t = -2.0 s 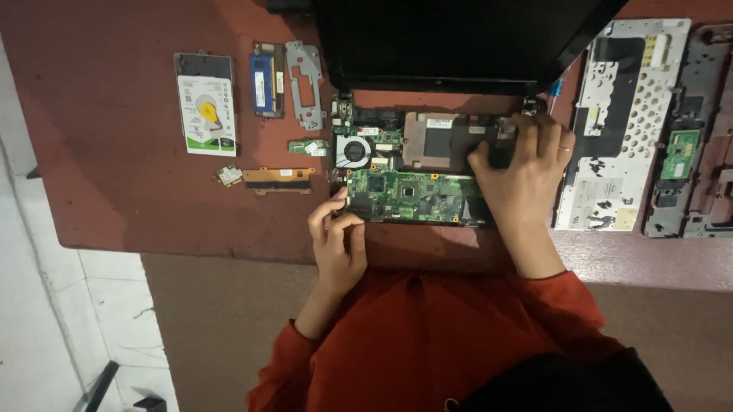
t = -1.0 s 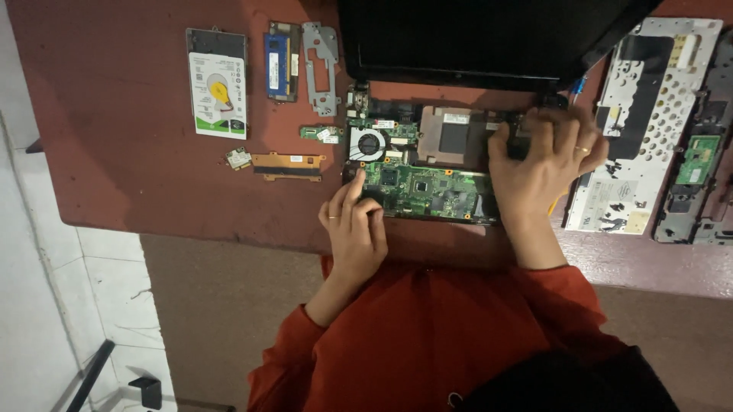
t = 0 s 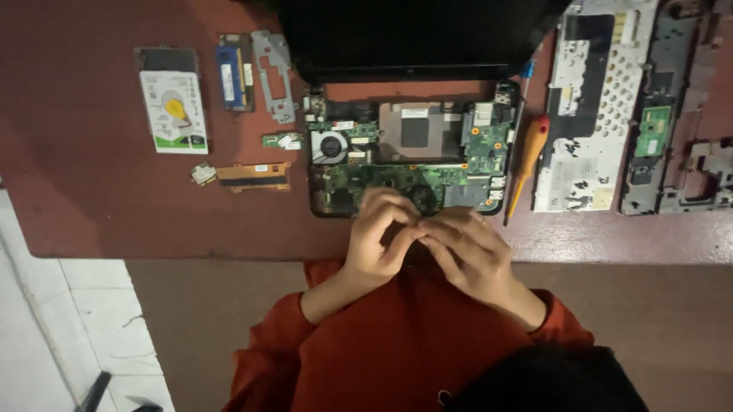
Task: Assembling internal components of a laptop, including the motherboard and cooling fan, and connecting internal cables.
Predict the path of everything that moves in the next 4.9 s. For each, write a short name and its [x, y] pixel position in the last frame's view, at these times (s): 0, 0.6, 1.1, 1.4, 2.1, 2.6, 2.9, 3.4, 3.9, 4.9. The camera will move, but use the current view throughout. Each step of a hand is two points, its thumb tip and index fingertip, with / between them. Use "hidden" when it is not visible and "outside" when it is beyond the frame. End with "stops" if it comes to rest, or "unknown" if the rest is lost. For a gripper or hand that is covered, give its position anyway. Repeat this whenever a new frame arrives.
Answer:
yellow screwdriver with red cap: [528, 160] [528, 160] [528, 160] [528, 160] [528, 160] [528, 160] [528, 160] [528, 160] [523, 158] [731, 241]
green laptop motherboard: [407, 180] [407, 180] [407, 180] [407, 180] [404, 185] [403, 186] [390, 200] stops
left hand: [421, 221]/[415, 231] [441, 208]/[415, 155] [409, 211]/[417, 157] [350, 213]/[310, 191] [327, 195]/[323, 194] [348, 192]/[344, 163] [357, 195]/[344, 161] [366, 189]/[336, 144] [400, 198]/[389, 159] [507, 213]/[512, 203]
right hand: [425, 234]/[422, 225] [529, 193]/[527, 193] [486, 190]/[489, 170] [413, 185]/[413, 160] [449, 140]/[459, 112] [462, 141]/[471, 117] [366, 144]/[361, 125] [362, 147]/[360, 127] [503, 177]/[509, 152] [705, 243]/outside

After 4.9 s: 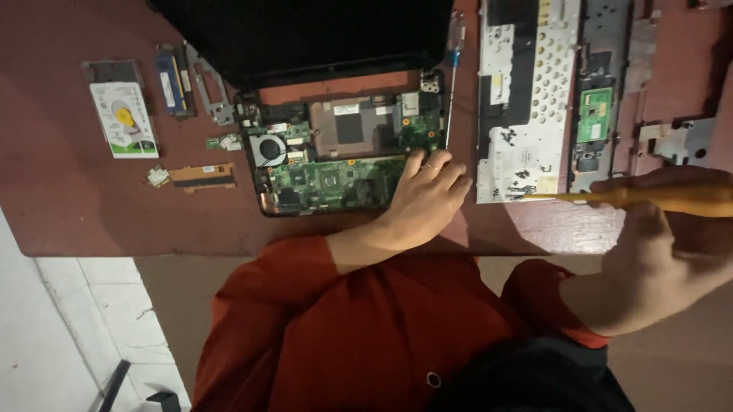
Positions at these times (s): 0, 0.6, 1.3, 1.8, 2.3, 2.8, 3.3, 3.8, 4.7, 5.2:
yellow screwdriver with red cap: [647, 198] [547, 230] [325, 271] [296, 202] [290, 190] [252, 178] [265, 177] [258, 176] [241, 184] [248, 188]
left hand: [460, 189]/[464, 179] [366, 204]/[365, 189] [263, 221]/[266, 212] [282, 198]/[251, 170] [273, 188]/[251, 167] [259, 184]/[239, 162] [254, 191]/[241, 173] [263, 222]/[229, 150] [244, 200]/[247, 164] [247, 214]/[257, 161]
right hand: [642, 205]/[668, 180] [550, 226]/[681, 234] [326, 259]/[311, 330] [290, 193]/[280, 212] [279, 188]/[278, 195] [280, 196]/[225, 181] [235, 165]/[258, 174] [227, 167]/[243, 170] [226, 189]/[215, 160] [225, 190]/[235, 191]

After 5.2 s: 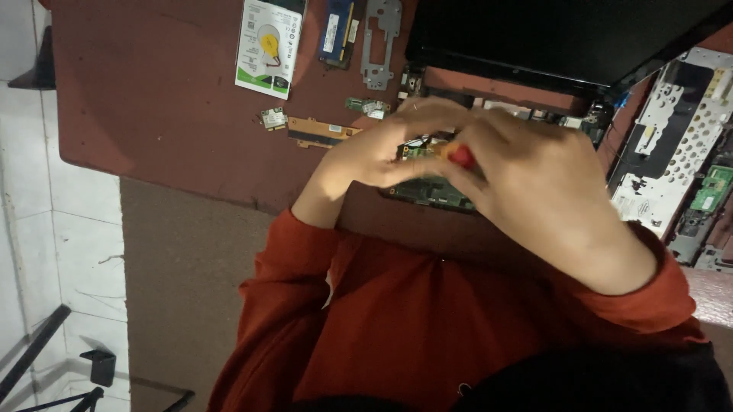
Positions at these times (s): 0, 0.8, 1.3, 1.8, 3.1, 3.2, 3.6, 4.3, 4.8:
yellow screwdriver with red cap: [455, 153] hidden hidden [438, 149] [593, 201] stops
left hand: [447, 179]/[475, 130] [438, 147]/[459, 140] [420, 148]/[453, 134] [436, 160]/[455, 141] [458, 175]/[450, 126] [455, 175]/[451, 127] [421, 158]/[403, 130] [406, 144]/[410, 120] [388, 134]/[410, 113]
right hand: [449, 149]/[480, 153] [458, 164]/[432, 134] [454, 174]/[415, 115] [424, 130]/[469, 134] [461, 120]/[465, 101] [459, 122]/[465, 104] [455, 116]/[468, 104] [487, 136]/[483, 133] [480, 124]/[475, 126]

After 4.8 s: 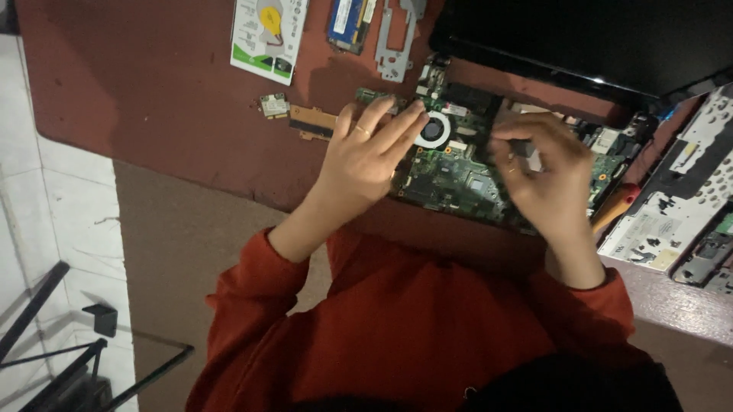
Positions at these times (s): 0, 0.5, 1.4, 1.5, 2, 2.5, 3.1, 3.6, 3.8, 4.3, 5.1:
left hand: [398, 136]/[425, 113] [395, 139]/[397, 146] [401, 154]/[405, 154] [400, 156]/[404, 156] [395, 141]/[400, 145] [415, 135]/[416, 132] [409, 133]/[410, 105] [396, 132]/[415, 101] [405, 133]/[417, 101] [411, 133]/[421, 101] [404, 130]/[414, 108]
right hand: [502, 132]/[497, 134] [431, 171]/[433, 171] [445, 162]/[414, 146] [447, 160]/[421, 158] [452, 155]/[425, 153] [432, 163]/[430, 131] [420, 149]/[422, 142] [474, 178]/[459, 175] [417, 170]/[421, 134] [459, 160]/[457, 145] [433, 154]/[426, 146]

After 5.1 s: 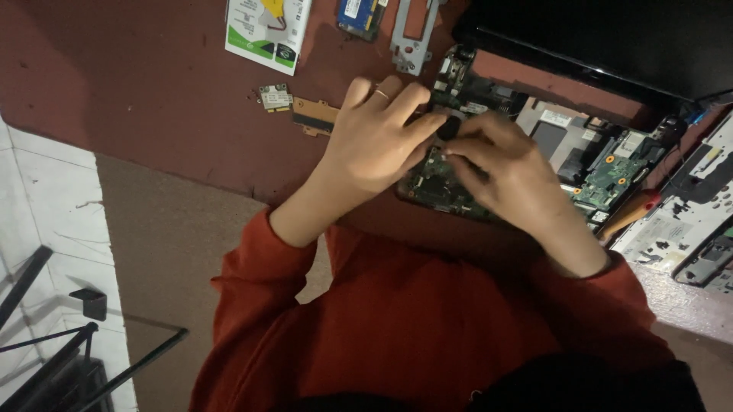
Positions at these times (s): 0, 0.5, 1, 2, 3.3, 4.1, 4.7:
left hand: [426, 131]/[440, 109] [422, 110]/[437, 86] [499, 128]/[501, 118] [426, 156]/[426, 151] [424, 184]/[432, 173] [410, 180]/[429, 154] [413, 172]/[433, 137]
right hand: [455, 157]/[449, 148] [450, 158]/[448, 146] [450, 173]/[459, 154] [448, 159]/[444, 160] [452, 159]/[447, 155] [432, 164]/[439, 154] [440, 162]/[436, 160]

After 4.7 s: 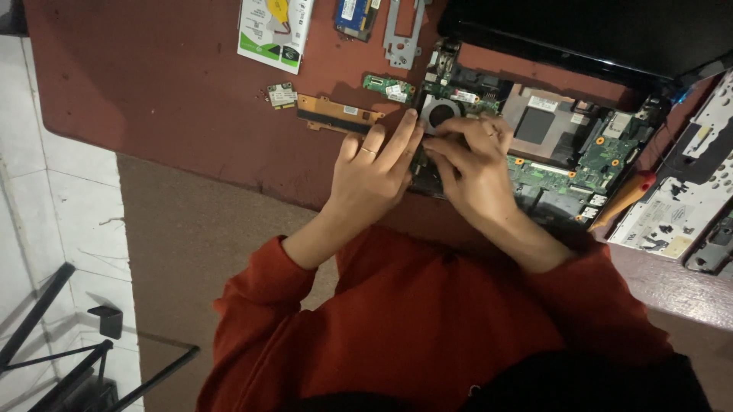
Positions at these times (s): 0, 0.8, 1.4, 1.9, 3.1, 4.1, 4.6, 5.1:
green laptop motherboard: [533, 181] [533, 181] [533, 181] [533, 181] [533, 181] [496, 192] [454, 199] [476, 196]
left hand: [404, 154]/[421, 120] [404, 155]/[423, 124] [424, 134]/[445, 93] [441, 136]/[465, 93] [449, 181]/[432, 146] [424, 192]/[412, 155] [422, 197]/[412, 162] [429, 198]/[413, 159]
right hand: [429, 145]/[426, 142] [426, 140]/[431, 137] [459, 142]/[482, 105] [464, 152]/[482, 109] [608, 189]/[629, 178] [578, 155]/[622, 127] [583, 164]/[617, 134] [581, 155]/[634, 123]

